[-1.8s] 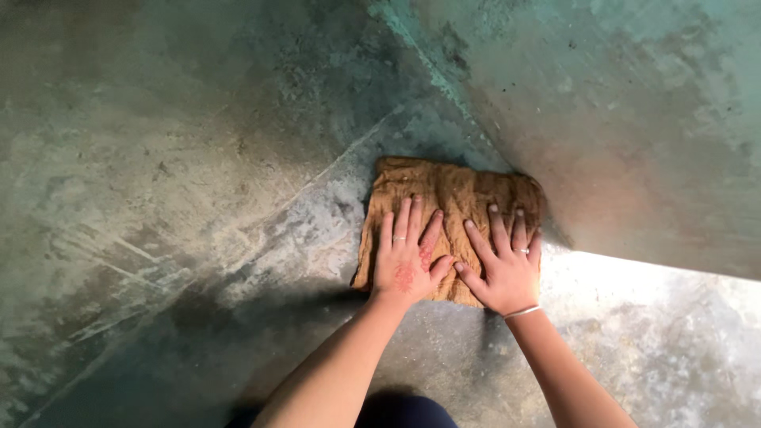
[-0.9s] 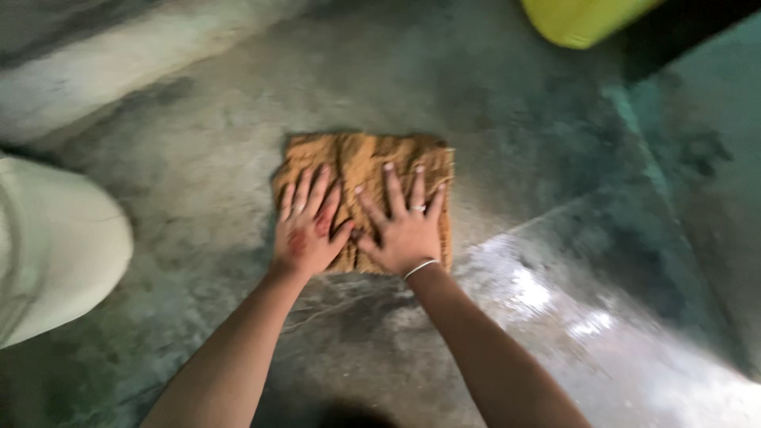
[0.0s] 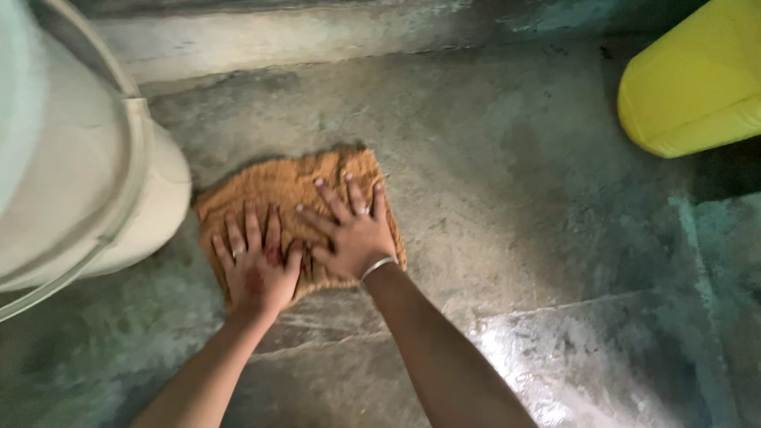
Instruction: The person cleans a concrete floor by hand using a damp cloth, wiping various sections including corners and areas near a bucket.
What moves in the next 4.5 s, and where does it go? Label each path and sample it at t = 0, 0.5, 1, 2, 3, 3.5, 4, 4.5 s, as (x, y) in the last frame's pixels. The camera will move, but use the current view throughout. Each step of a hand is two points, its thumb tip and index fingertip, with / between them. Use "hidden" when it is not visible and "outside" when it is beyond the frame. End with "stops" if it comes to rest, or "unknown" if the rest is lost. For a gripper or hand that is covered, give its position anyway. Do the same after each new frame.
brown cleaning cloth: (300, 224) (468, 162) (609, 310) (421, 291) (378, 173) (560, 223) (631, 403) (540, 357)
left hand: (299, 243)/(271, 207) (467, 181)/(450, 141) (602, 334)/(605, 284) (400, 305)/(398, 267) (370, 193)/(340, 158) (550, 245)/(540, 201) (616, 418)/(628, 373) (518, 357)/(542, 326)
right hand: (310, 249)/(301, 206) (479, 183)/(487, 142) (608, 340)/(629, 306) (403, 326)/(418, 277) (388, 196)/(387, 151) (565, 251)/(582, 211) outside/(648, 399) (512, 376)/(556, 349)

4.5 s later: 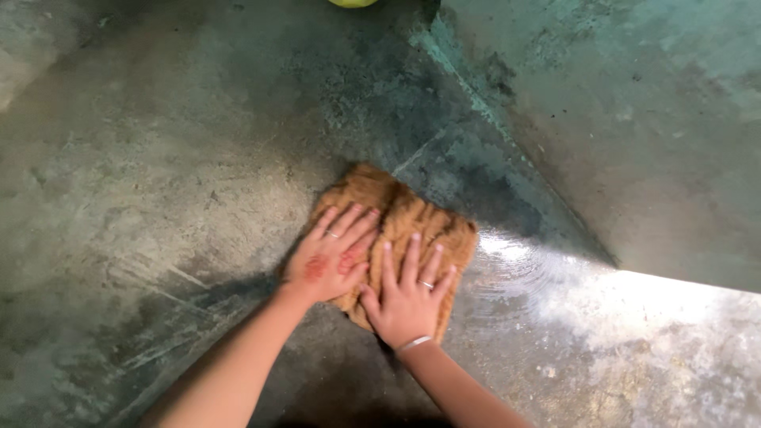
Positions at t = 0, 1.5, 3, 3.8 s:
brown cleaning cloth: (383, 254) (614, 364) (745, 250) (749, 230)
left hand: (367, 266)/(376, 227) (587, 370)/(613, 331) (744, 246)/outside outside/(732, 199)
right hand: (363, 286)/(389, 241) (612, 393)/(644, 365) outside outside

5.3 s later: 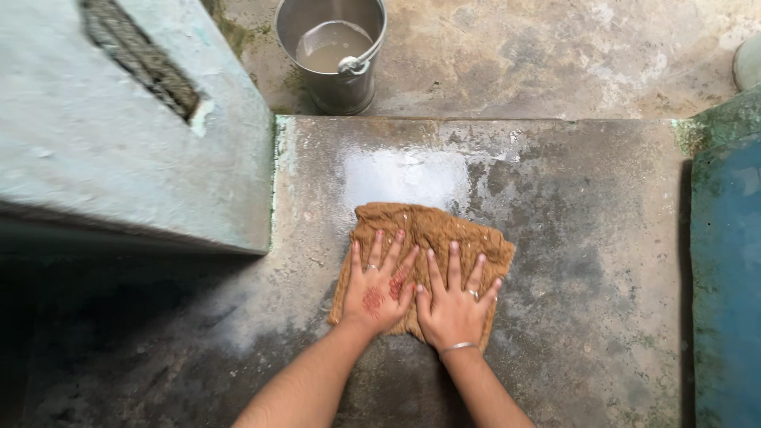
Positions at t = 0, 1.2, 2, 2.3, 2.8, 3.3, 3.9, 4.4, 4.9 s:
brown cleaning cloth: (421, 276) (428, 141) (427, 120) (427, 115) (427, 112) (427, 123) (443, 197) (488, 310) (506, 316)
left hand: (413, 285)/(416, 245) (422, 134)/(418, 108) (422, 97)/(409, 118) (425, 92)/(405, 117) (424, 88)/(408, 112) (425, 102)/(414, 79) (442, 216)/(441, 176) (482, 333)/(492, 293) (495, 337)/(510, 299)
right hand: (422, 287)/(432, 252) (434, 135)/(442, 109) (439, 95)/(447, 109) (437, 86)/(453, 102) (437, 82)/(449, 96) (434, 101)/(437, 85) (448, 218)/(452, 183) (490, 342)/(503, 304) (501, 341)/(525, 298)

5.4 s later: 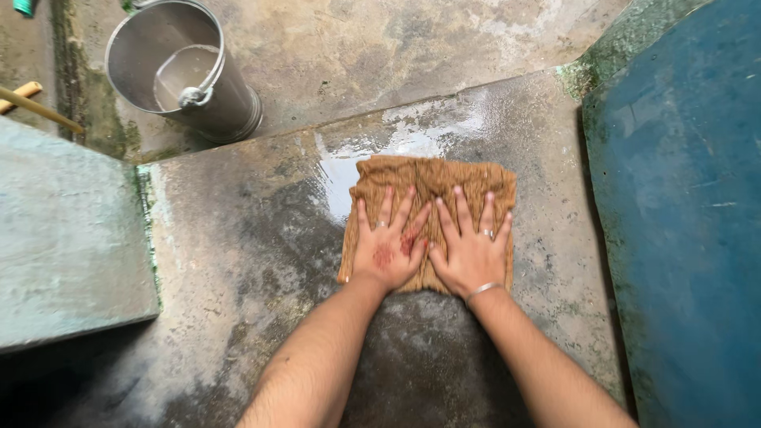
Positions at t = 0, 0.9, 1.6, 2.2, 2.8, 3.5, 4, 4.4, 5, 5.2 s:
brown cleaning cloth: (429, 224) (432, 128) (431, 127) (425, 155) (385, 222) (379, 250) (387, 242) (370, 214) (398, 202) (395, 196)
left hand: (424, 243)/(428, 204) (427, 141)/(426, 103) (426, 137)/(424, 101) (416, 169)/(423, 131) (378, 240)/(383, 199) (369, 262)/(370, 219) (374, 251)/(393, 216) (367, 233)/(349, 197) (387, 211)/(409, 181) (385, 208)/(404, 171)
right hand: (433, 247)/(442, 200) (437, 142)/(442, 99) (438, 137)/(442, 96) (428, 172)/(443, 132) (392, 244)/(402, 203) (382, 264)/(396, 224) (386, 257)/(415, 227) (381, 227)/(366, 188) (395, 216)/(427, 191) (389, 213)/(415, 180)

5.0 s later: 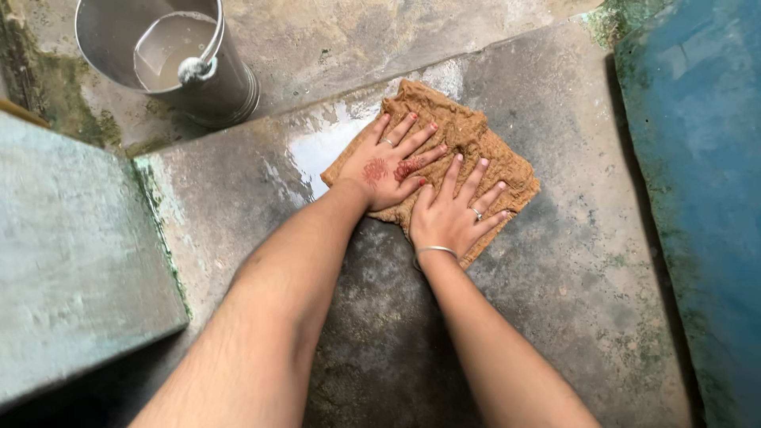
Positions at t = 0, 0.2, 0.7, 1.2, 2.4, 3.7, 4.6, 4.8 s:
brown cleaning cloth: (433, 171) (428, 165) (421, 124) (452, 123) (388, 206) (318, 145) (384, 250) (448, 303)
left hand: (422, 181)/(443, 147) (419, 179)/(435, 138) (420, 148)/(398, 110) (436, 132)/(465, 101) (379, 219)/(368, 176) (312, 158)/(295, 114) (377, 262)/(371, 220) (439, 313)/(443, 270)
right hand: (430, 186)/(462, 157) (423, 184)/(448, 146) (432, 139)/(418, 98) (447, 142)/(485, 118) (390, 223)/(389, 180) (322, 156)/(316, 115) (391, 266)/(393, 224) (452, 321)/(465, 281)

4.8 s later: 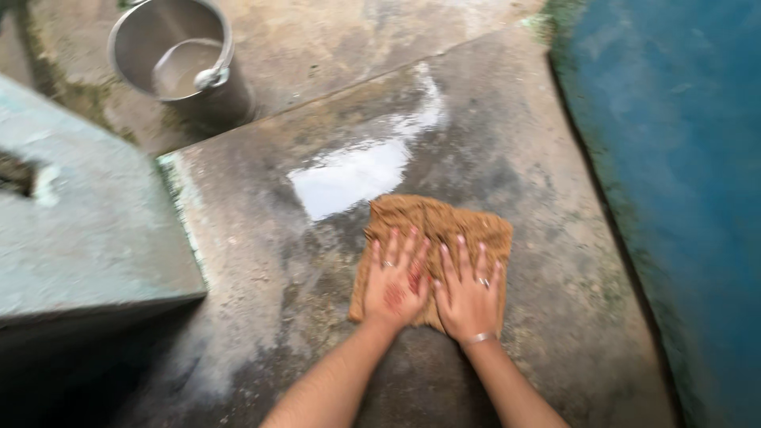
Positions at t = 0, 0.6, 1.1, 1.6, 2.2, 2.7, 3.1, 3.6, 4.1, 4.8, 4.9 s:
brown cleaning cloth: (433, 266) (465, 253) (476, 157) (480, 97) (480, 150) (508, 292) (514, 294) (516, 222) (517, 143) (495, 193) (484, 211)
left hand: (426, 275)/(426, 238) (459, 266)/(457, 227) (470, 168)/(465, 129) (477, 105)/(470, 71) (471, 162)/(473, 125) (501, 304)/(508, 265) (503, 308)/(509, 267) (505, 236)/(508, 194) (508, 155)/(510, 117) (482, 205)/(487, 167) (471, 223)/(476, 184)
right hand: (438, 282)/(445, 246) (464, 272)/(474, 230) (479, 171)/(483, 132) (484, 108)/(489, 75) (479, 163)/(492, 129) (507, 307)/(526, 272) (511, 310)/(526, 271) (516, 235)/(526, 197) (518, 155)/(528, 120) (494, 206)/(511, 173) (483, 224)/(500, 190)

